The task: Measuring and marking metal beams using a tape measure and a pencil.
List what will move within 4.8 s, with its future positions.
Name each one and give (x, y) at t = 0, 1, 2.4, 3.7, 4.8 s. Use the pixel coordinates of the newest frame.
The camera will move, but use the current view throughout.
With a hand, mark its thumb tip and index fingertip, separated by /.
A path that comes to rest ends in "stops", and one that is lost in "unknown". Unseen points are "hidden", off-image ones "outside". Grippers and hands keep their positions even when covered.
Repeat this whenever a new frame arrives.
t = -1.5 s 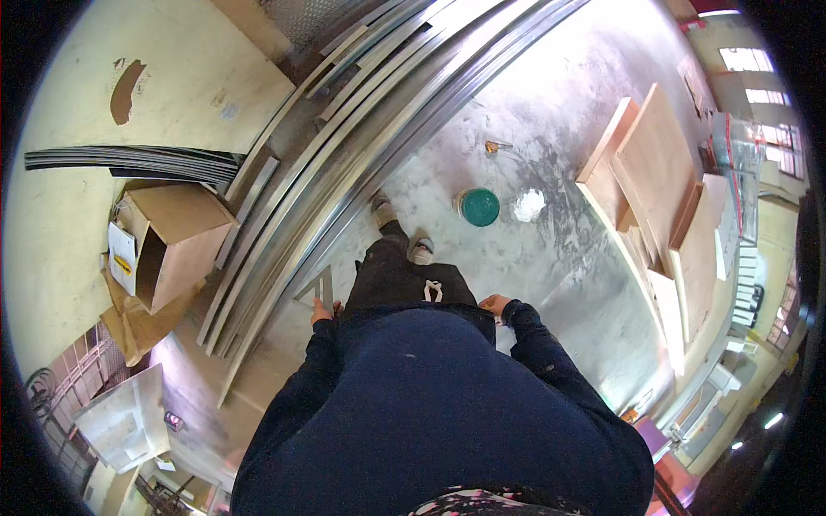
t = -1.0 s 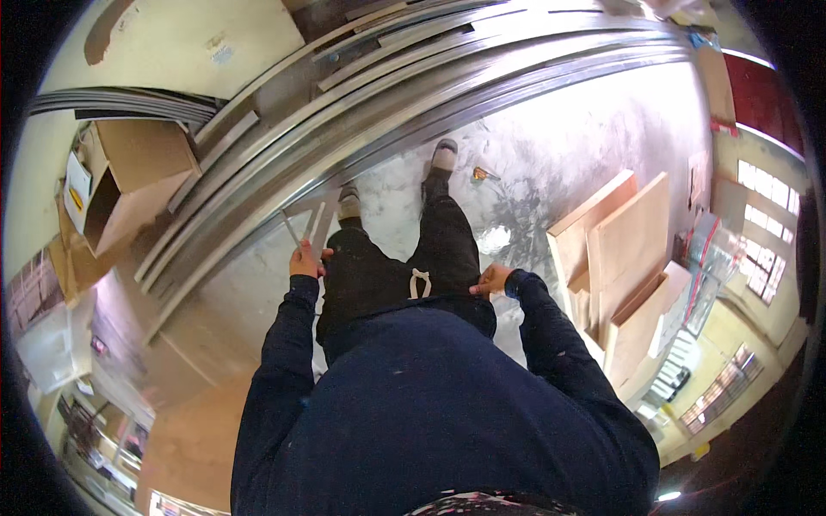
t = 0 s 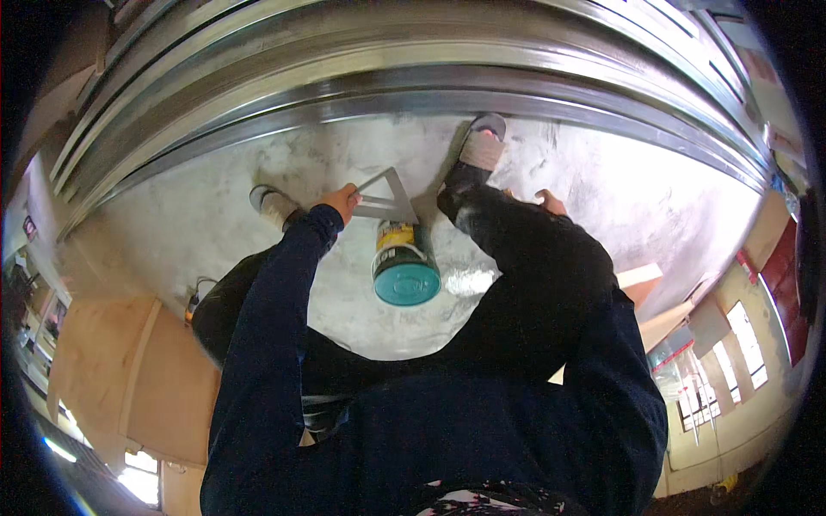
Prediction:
metal triangular speed square: (385, 200) (377, 177) (368, 180) stops
orange tape measure with yellow blade: hidden hidden (339, 140) (348, 66) (358, 64)
left hand: (359, 193)/(352, 191) (351, 170)/(342, 165) (422, 102)/(396, 7) (238, 94)/(221, 101) (226, 97)/(204, 106)
right hand: (531, 202)/(534, 194) (521, 163)/(527, 155) (362, 45)/(360, 23) (491, 52)/(500, 50) (523, 58)/(529, 55)

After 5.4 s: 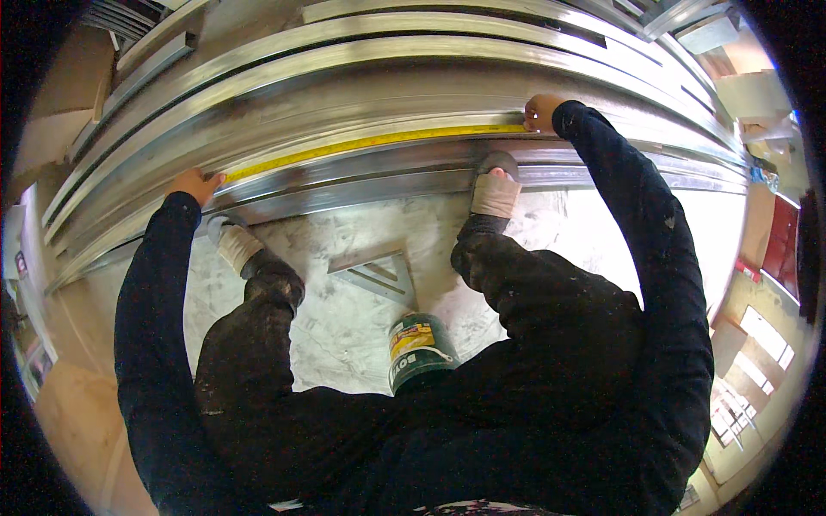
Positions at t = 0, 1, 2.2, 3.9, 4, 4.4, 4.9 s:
orange tape measure with yellow blade: (369, 141) (370, 140) (369, 142) (355, 143) stops
left hand: (223, 175)/(199, 184) (221, 176)/(198, 182) (221, 176)/(197, 182) (205, 194)/(195, 197) (205, 193)/(195, 196) (215, 180)/(197, 186) (215, 180)/(195, 187)
right hand: (527, 127)/(534, 122) (522, 128)/(530, 123) (519, 126)/(535, 131) (514, 122)/(526, 124) (513, 123)/(524, 123) (500, 125)/(508, 122) (499, 123)/(506, 121)

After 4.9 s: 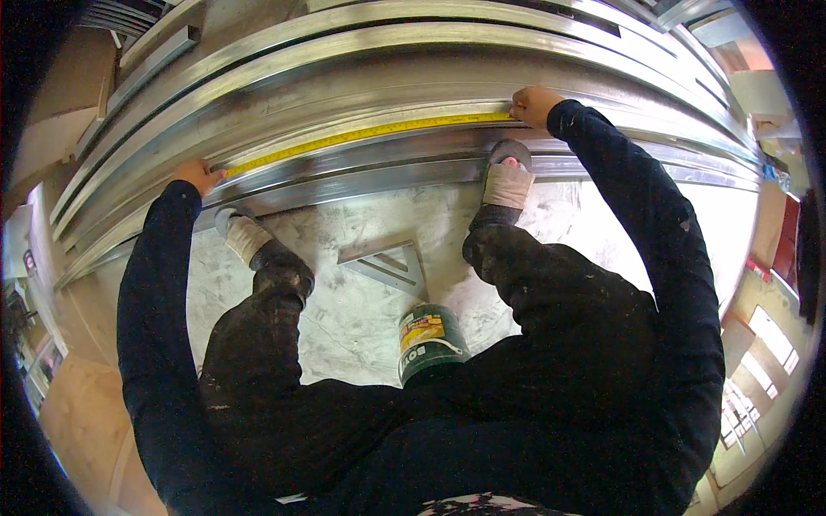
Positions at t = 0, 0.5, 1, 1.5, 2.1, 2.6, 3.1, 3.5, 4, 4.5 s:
left hand: (223, 172)/(202, 179) (223, 172)/(203, 177) (222, 175)/(202, 174) (222, 174)/(201, 176) (229, 175)/(210, 174) (232, 169)/(218, 168) (235, 170)/(216, 170) (225, 172)/(206, 169) stops

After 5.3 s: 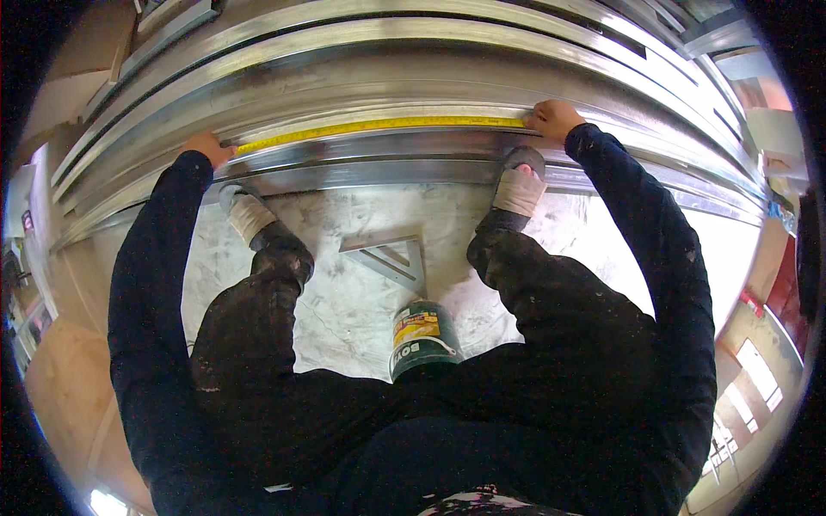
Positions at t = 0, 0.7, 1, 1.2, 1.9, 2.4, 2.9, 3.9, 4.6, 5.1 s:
right hand: (521, 121)/(535, 120) (519, 122)/(530, 119) (520, 123)/(530, 120) (519, 121)/(530, 119) (519, 120)/(534, 121) (528, 119)/(548, 125) (544, 185)/(549, 187) (531, 133)/(534, 124) (529, 134)/(533, 125) (536, 130)/(538, 118)

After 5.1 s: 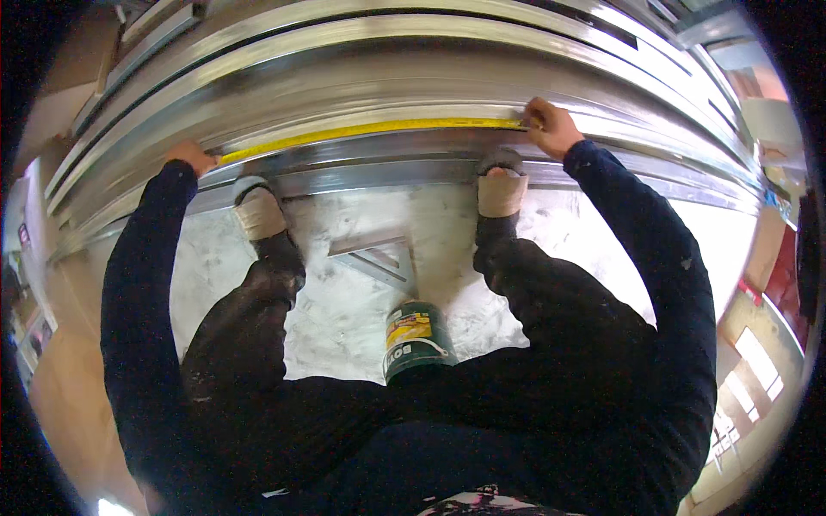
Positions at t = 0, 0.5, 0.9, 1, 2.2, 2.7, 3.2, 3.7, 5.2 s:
orange tape measure with yellow blade: (366, 128) (339, 132) (324, 135) (317, 135) (264, 147) (250, 150) (254, 150) (263, 142) (225, 158)
yellow pencil: hidden hidden hidden hidden hidden hidden hidden (289, 102) (219, 137)
left hand: (218, 158)/(195, 157) (225, 154)/(206, 152) (226, 155)/(207, 152) (224, 155)/(208, 151) (233, 151)/(216, 152) (213, 162)/(190, 160) stops
right hand: (528, 128)/(530, 116) (490, 117)/(495, 109) (432, 111)/(436, 97) (398, 109)/(401, 91) (283, 148)/(306, 109) (287, 146)/(308, 110) (293, 144)/(312, 107) (277, 118)/(297, 111) (212, 150)/(218, 143)

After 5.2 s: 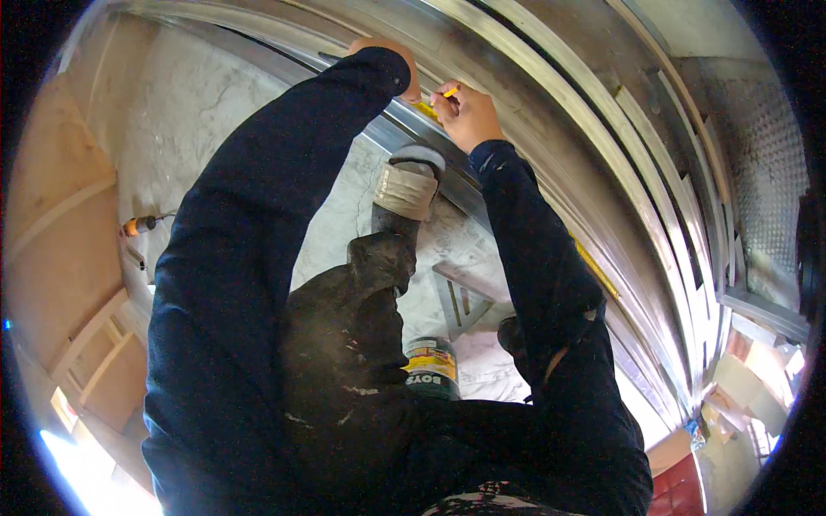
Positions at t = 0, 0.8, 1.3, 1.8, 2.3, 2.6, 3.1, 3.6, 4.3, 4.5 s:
orange tape measure with yellow blade: (427, 111) (428, 110) (433, 113) (429, 109) (431, 107) (443, 118) (433, 112) stops
yellow pencil: (448, 93) (452, 92) (461, 82) (457, 97) (453, 96) (483, 90) (465, 102) stops
right hand: (432, 97)/(438, 95) (436, 97)/(441, 95) (444, 81)/(451, 81) (438, 99)/(445, 98) (437, 95)/(444, 93) (459, 87)/(463, 89) (447, 103)/(450, 102) stops

